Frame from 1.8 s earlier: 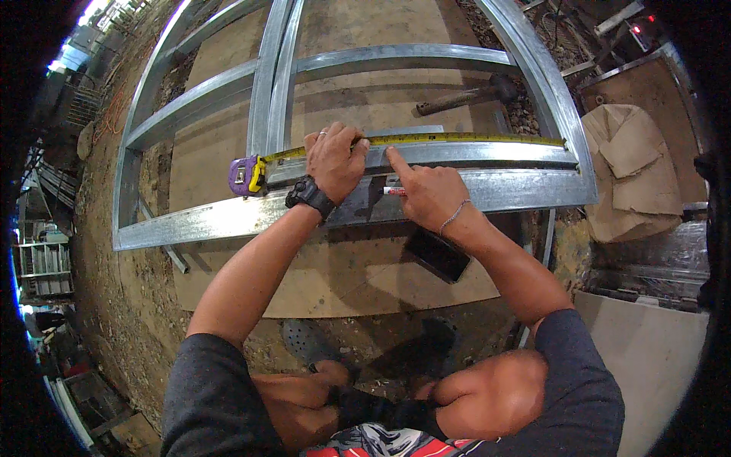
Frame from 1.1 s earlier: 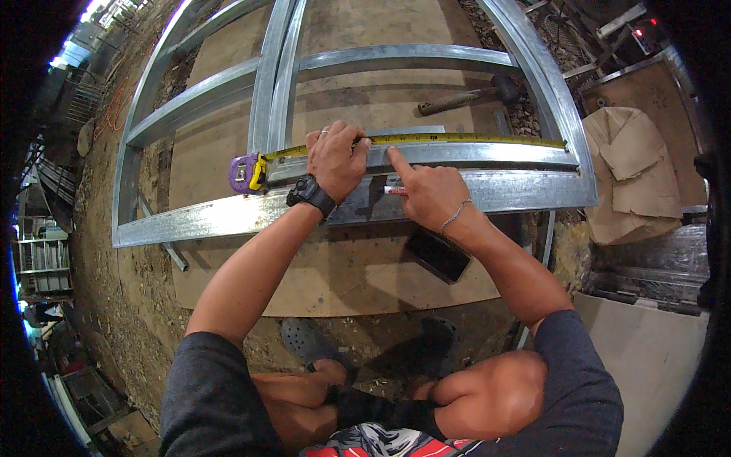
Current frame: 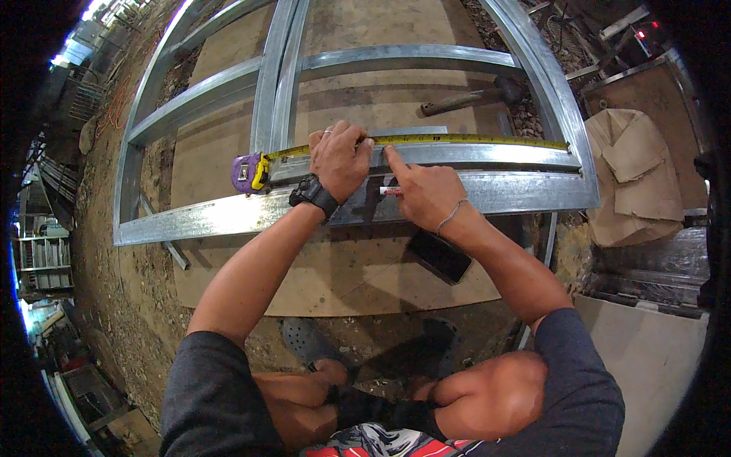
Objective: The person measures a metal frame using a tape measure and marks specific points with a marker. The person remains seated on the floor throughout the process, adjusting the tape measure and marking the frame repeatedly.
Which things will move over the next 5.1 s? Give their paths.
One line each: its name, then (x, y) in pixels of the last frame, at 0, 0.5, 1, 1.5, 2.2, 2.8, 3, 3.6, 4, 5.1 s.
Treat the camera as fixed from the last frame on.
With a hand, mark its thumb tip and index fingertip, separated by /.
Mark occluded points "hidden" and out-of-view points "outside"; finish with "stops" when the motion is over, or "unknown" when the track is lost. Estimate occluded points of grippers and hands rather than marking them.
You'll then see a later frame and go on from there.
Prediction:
white marker pen: (392, 191) (391, 190) (391, 189) (399, 195) (585, 421) (589, 411) (593, 415) (565, 405) (458, 177) (486, 136)
right hand: (399, 193)/(392, 148) (399, 193)/(386, 147) (394, 190)/(382, 146) (400, 195)/(390, 168) outside/(466, 427) outside/(471, 429) outside/(463, 426) (486, 448)/(440, 391) (443, 178)/(447, 172) (492, 138)/(491, 133)

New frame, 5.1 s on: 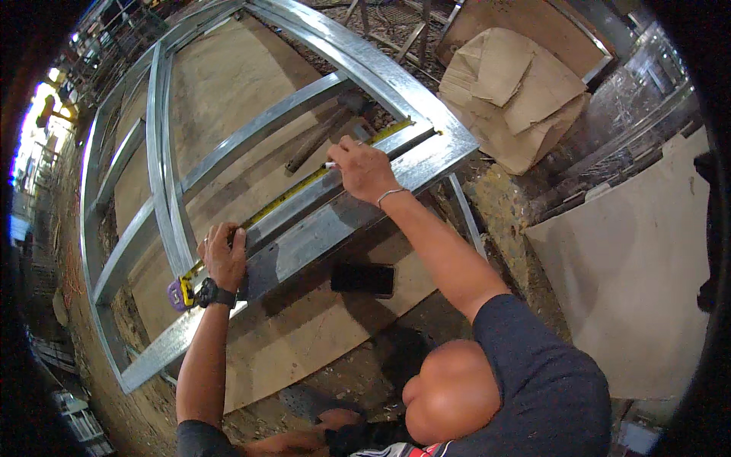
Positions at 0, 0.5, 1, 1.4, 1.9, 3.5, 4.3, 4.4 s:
white marker pen: (332, 165) (320, 169) (418, 150) (496, 172) (469, 126) (444, 126) (434, 115) (436, 112)
clear marker cap: hidden hidden hidden hidden (459, 165) (400, 180) stops
purple and yellow tape measure: (182, 294) (183, 289) (190, 270) (194, 264) (193, 266) (192, 267) (197, 260) (199, 256)
left hand: (240, 233)/(236, 226) (308, 182)/(304, 181) (310, 185)/(305, 189) stops
right hand: (337, 162)/(334, 159) (332, 167)/(330, 166) (404, 145)/(398, 128) (486, 159)/(476, 164) (465, 132)/(450, 128) (436, 128)/(423, 126) (409, 117)/(420, 123) (409, 114)/(420, 122)

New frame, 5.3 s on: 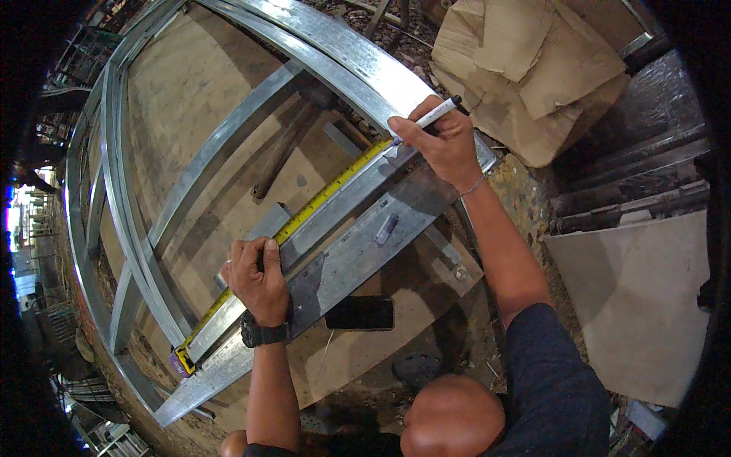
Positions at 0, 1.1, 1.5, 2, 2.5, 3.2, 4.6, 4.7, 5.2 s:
white marker pen: (431, 118) (427, 117) (436, 111) (438, 111) (438, 108) (438, 111) (401, 141) (400, 141) (429, 132)
right hand: (392, 124)/(408, 132) (390, 124)/(407, 134) (397, 117)/(412, 127) (401, 112)/(414, 119) (405, 108)/(419, 114) (404, 112)/(417, 115) (362, 150)/(377, 156) (361, 149)/(378, 156) (390, 129)/(403, 138)

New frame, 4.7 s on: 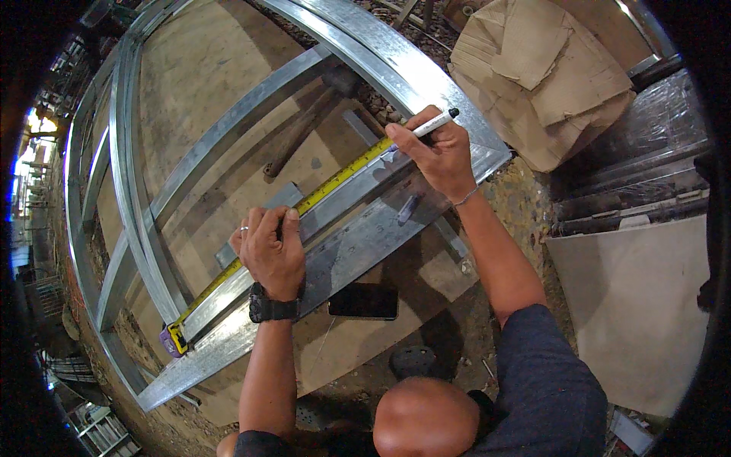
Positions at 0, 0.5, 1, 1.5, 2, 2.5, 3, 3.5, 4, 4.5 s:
white marker pen: (427, 127) (455, 121) (428, 127) (425, 127) (424, 127) (430, 126) (438, 122) (440, 122) (436, 125) (414, 138)
right hand: (389, 131)/(404, 140) (419, 114)/(430, 125) (392, 129)/(406, 139) (390, 130)/(403, 140) (390, 130)/(405, 141) (394, 127)/(409, 137) (401, 124)/(413, 130) (402, 123)/(416, 131) (398, 129)/(411, 136) (379, 145)/(393, 148)

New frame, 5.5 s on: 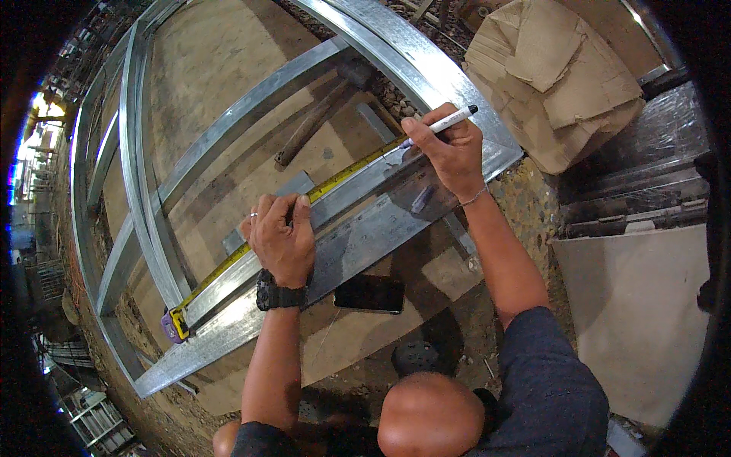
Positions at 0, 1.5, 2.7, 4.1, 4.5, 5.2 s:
white marker pen: (442, 125) (454, 119) (437, 128) (389, 140) (383, 146) (382, 148)
right hand: (405, 124)/(418, 131) (422, 113)/(432, 121) (401, 127)/(414, 131) (353, 151)/(371, 155) (343, 155)/(362, 156) (342, 158)/(361, 160)

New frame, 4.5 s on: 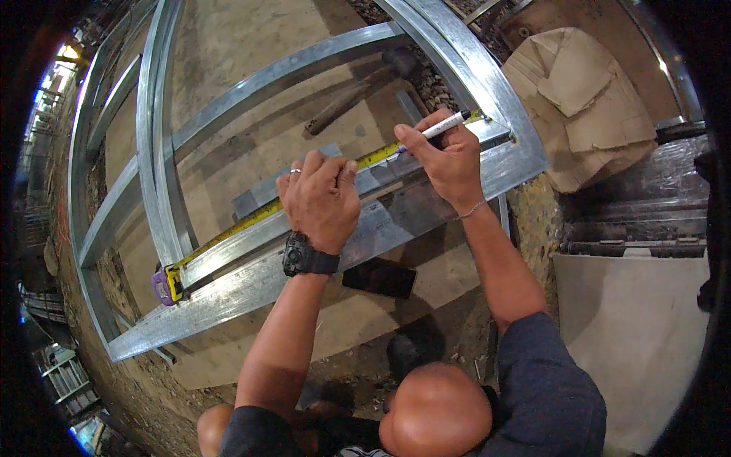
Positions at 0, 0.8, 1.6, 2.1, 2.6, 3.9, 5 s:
white marker pen: (435, 130) (434, 132) (431, 131) (459, 118) (469, 112) (451, 116) (436, 140)
left hand: (351, 167)/(344, 168) (352, 166)/(347, 167) (352, 167)/(346, 166) (350, 167)/(345, 167) (348, 165)/(343, 166) (313, 185)/(307, 184) (314, 188)/(309, 186)
right hand: (397, 130)/(411, 136) (395, 133)/(409, 140) (393, 135)/(407, 141) (437, 109)/(434, 114) (453, 113)/(449, 93) (436, 125)/(434, 113) (427, 132)/(412, 118)

